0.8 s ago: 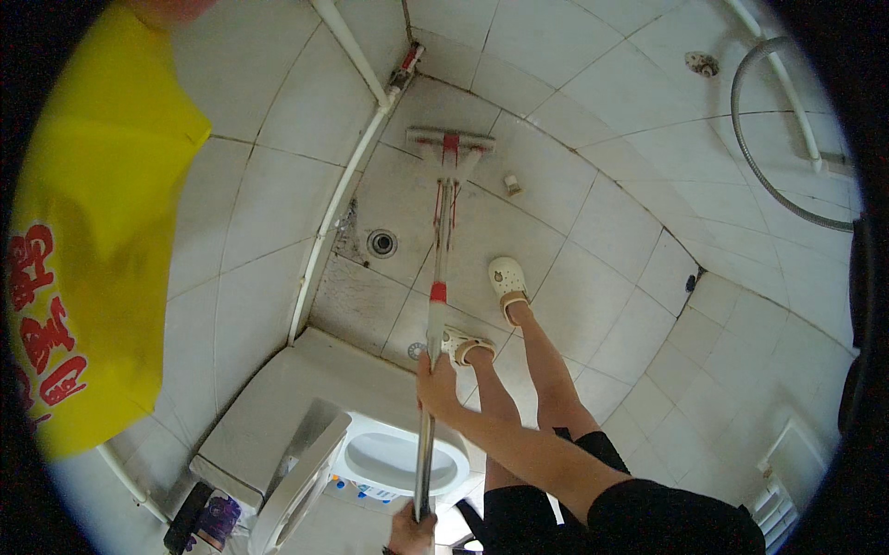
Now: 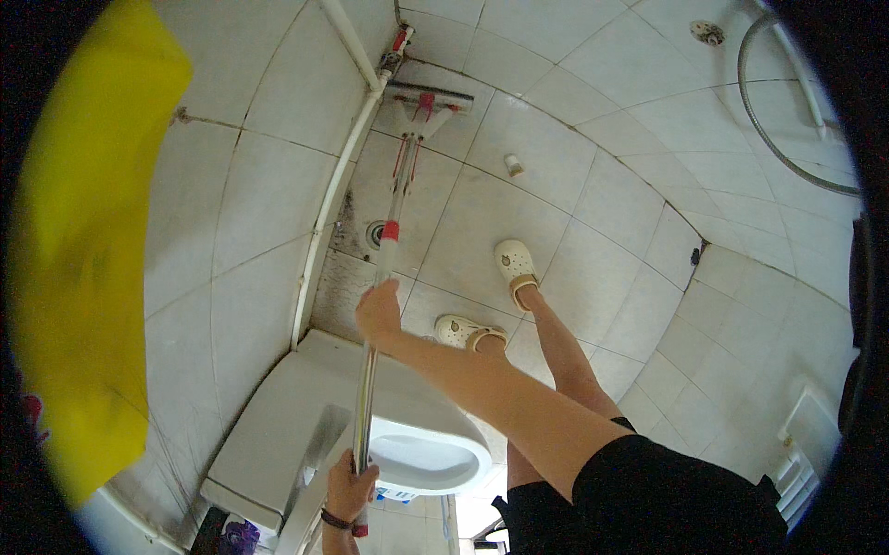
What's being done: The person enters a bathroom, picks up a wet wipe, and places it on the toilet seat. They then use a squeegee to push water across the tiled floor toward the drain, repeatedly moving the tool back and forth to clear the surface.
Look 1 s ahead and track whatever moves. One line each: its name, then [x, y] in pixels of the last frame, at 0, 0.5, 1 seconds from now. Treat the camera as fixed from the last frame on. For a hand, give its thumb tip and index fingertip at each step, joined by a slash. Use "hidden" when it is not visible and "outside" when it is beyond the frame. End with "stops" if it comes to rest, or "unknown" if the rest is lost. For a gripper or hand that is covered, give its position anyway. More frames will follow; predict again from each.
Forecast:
long-handled red and silver squeegee mop: [390, 232] [399, 332] [519, 226]
left hand: [376, 469]/[368, 469] outside [481, 460]/[468, 456]
right hand: [365, 303]/[374, 305] [387, 402]/[402, 402] [494, 276]/[503, 286]

